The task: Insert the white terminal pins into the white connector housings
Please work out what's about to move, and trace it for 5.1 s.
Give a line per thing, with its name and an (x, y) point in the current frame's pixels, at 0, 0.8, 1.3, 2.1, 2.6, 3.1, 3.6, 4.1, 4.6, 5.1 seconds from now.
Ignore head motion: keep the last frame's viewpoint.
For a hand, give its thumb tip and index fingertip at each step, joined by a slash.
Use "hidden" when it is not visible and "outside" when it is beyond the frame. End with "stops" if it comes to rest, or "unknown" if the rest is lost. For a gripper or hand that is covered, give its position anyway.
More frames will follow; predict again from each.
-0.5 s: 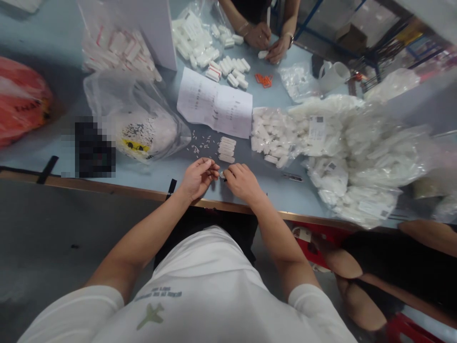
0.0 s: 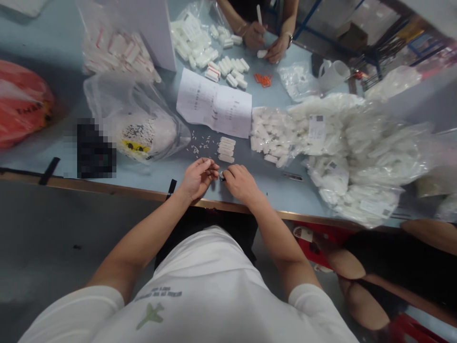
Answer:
white connector housing: (222, 175) (224, 175) (228, 175) (236, 176) (236, 176) (236, 176) (236, 176) (234, 175) stops
left hand: (212, 161)/(212, 163) (212, 161)/(212, 163) (212, 160)/(212, 163) (266, 230)/(265, 225) (275, 251)/(270, 233) (271, 253)/(269, 233) (208, 158)/(226, 165) (210, 164)/(228, 163) (216, 165)/(232, 164) (223, 175)/(222, 172)

